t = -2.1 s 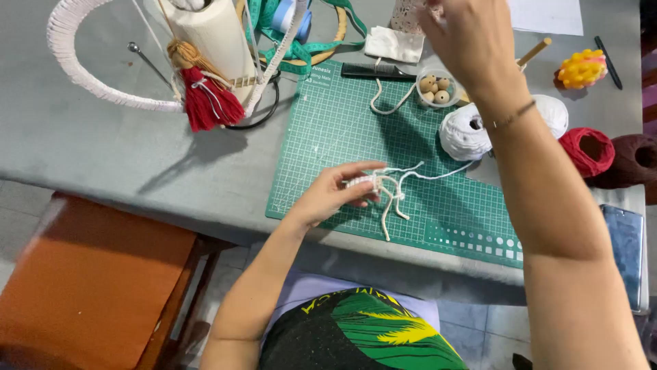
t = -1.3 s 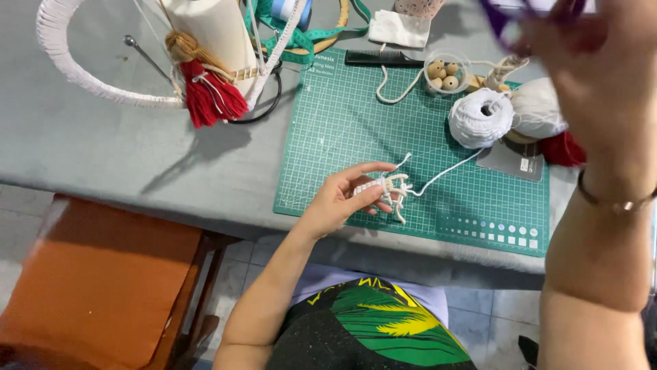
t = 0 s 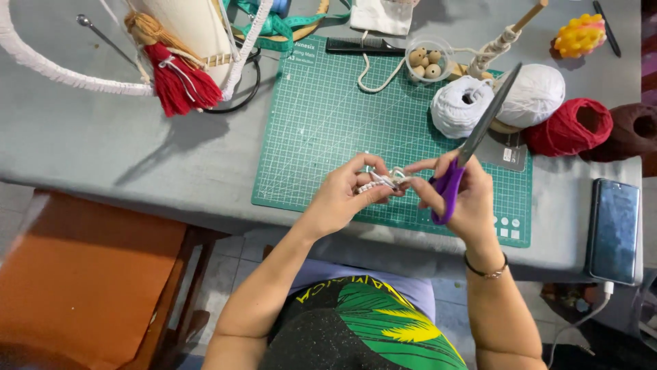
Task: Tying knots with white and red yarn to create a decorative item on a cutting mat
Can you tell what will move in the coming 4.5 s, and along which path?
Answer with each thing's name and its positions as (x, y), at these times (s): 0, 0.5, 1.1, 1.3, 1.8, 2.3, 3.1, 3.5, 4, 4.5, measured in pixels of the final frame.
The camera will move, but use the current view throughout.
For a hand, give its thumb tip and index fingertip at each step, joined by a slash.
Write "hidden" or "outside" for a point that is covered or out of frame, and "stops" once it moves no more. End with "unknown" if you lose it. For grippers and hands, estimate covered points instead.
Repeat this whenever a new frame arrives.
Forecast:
purple-handled scissors: (460, 160) (452, 168) (444, 170) (446, 171) (453, 172) (446, 174) (439, 202) (442, 203) stops
white knotted cord piece: (374, 185) (389, 199) (399, 199) (399, 193) (398, 192) (402, 189) (407, 190) (412, 191) stops
left hand: (390, 191)/(387, 174) (394, 181)/(389, 173) (407, 188)/(399, 178) (408, 182)/(400, 172) (405, 183)/(406, 173) (410, 187)/(410, 177) (421, 195)/(423, 186) (422, 194)/(427, 187) (426, 197)/(428, 189) (427, 199)/(427, 191)
right hand: (409, 182)/(436, 175) (409, 180)/(431, 182) (400, 193)/(410, 184) (401, 188)/(409, 181) (413, 185)/(419, 183) (407, 196)/(417, 188) (420, 227)/(456, 204) (422, 226)/(456, 206) (423, 223)/(456, 211) (432, 214)/(460, 204)

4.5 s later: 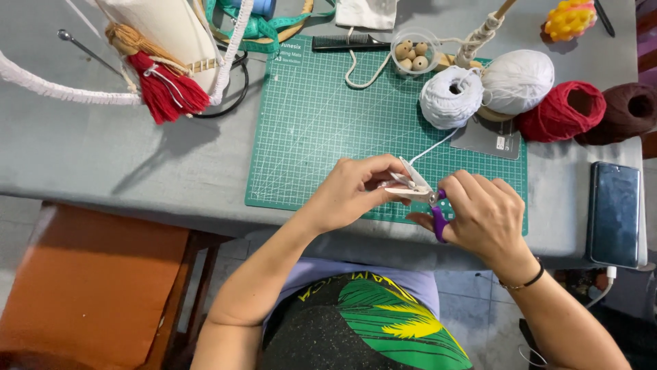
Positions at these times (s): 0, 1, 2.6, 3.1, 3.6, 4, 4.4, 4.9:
purple-handled scissors: (431, 196) (423, 194) (439, 115) hidden hidden hidden hidden hidden
white knotted cord piece: (398, 182) (396, 180) (347, 174) (344, 174) (345, 174) (346, 168) (355, 155) (367, 153)
left hand: (409, 190)/(409, 183) (405, 184)/(412, 178) (349, 177)/(351, 172) (349, 180)/(352, 173) (352, 182)/(357, 173) (354, 174)/(358, 166) (361, 159)/(366, 151) (377, 167)/(386, 105)
right hand: (419, 205)/(446, 194) (404, 216)/(435, 202) (470, 138)/(463, 106) unknown

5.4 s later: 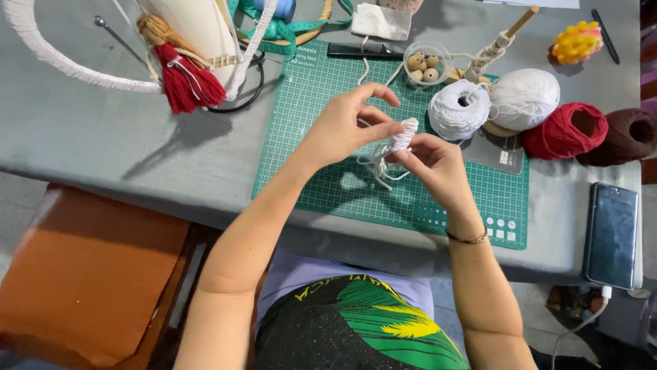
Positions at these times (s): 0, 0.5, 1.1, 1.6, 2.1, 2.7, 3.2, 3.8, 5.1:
white knotted cord piece: (403, 136) (398, 137) (399, 140) (394, 147) (393, 148) (392, 154) (393, 156) (394, 156) (393, 142)
left hand: (403, 138)/(399, 109) (386, 155)/(387, 147) (389, 154)/(388, 140) (379, 161)/(378, 155) (382, 167)/(379, 162) (389, 164)/(390, 150) (389, 165)/(392, 154) (387, 166)/(386, 162) (392, 157)/(394, 156)
right hand: (391, 156)/(392, 148) (403, 151)/(408, 122) (401, 158)/(417, 120) (395, 167)/(410, 131) (396, 167)/(414, 139) (397, 172)/(415, 134) (396, 174)/(405, 141) (394, 162)/(402, 135) (400, 166)/(400, 155)

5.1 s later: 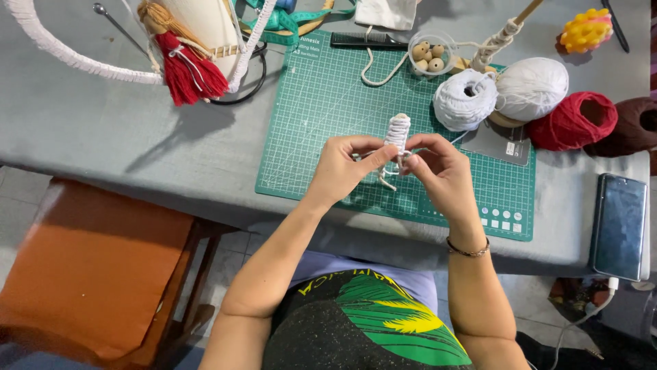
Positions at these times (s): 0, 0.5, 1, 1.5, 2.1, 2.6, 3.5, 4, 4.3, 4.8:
white knotted cord piece: (397, 133) (415, 167) (385, 184) stops
left hand: (396, 147)/(399, 147) (401, 152)/(403, 154) (367, 170)/(368, 169) (378, 178)/(377, 175) (375, 178)/(380, 165) (385, 194)/(383, 175) (310, 161)/(313, 153) (357, 164)/(362, 161) (383, 181)/(382, 172) (382, 181)/(377, 177)
right hand: (404, 157)/(404, 146) (430, 147)/(430, 142) (410, 177)/(408, 168) (385, 188)/(387, 170) (401, 179)/(401, 166) (388, 190)/(387, 181) (471, 184)/(471, 170) (465, 175)/(468, 174) (426, 185)/(430, 171) (391, 183)/(390, 176)

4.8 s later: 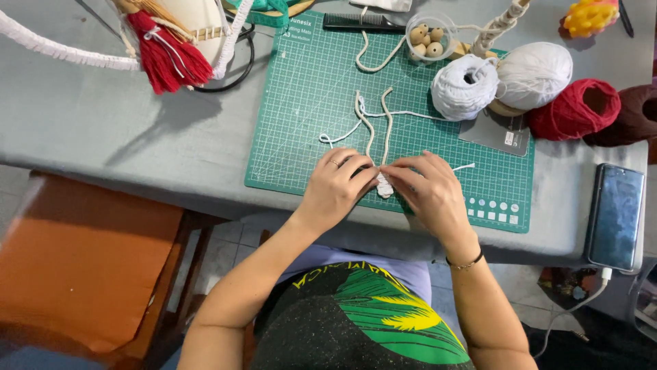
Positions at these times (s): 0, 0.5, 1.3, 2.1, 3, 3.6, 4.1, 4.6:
left hand: (379, 174)/(374, 170) (362, 164)/(357, 163) (378, 173)/(374, 169) (378, 171)/(376, 171) (393, 189)/(387, 167) stops
right hand: (388, 176)/(387, 169) (414, 173)/(419, 169) (386, 178)/(386, 167) (386, 178)/(386, 166) (391, 171)/(396, 167) (397, 163)/(403, 154) (377, 159)/(384, 144) (378, 163)/(380, 148)

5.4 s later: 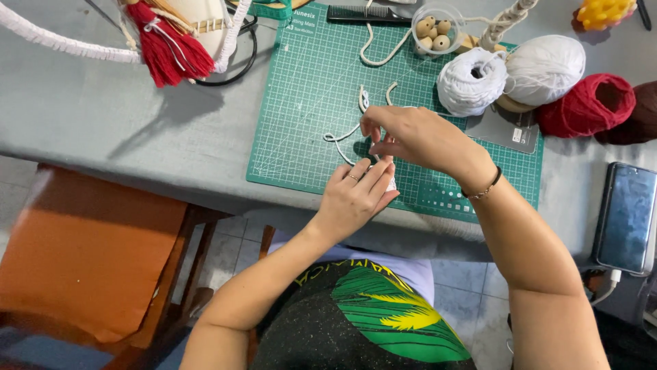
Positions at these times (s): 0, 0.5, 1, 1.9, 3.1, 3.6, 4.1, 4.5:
left hand: (399, 188)/(392, 170) (398, 189)/(391, 168) (396, 189)/(383, 172) (376, 171)/(373, 161) (370, 161)/(363, 163) (372, 156)/(361, 162) (376, 147)/(370, 156) (373, 150)/(370, 160)
right hand: (374, 152)/(366, 132) (383, 123)/(379, 106) (391, 172)/(389, 158) (385, 179)/(384, 164) stops

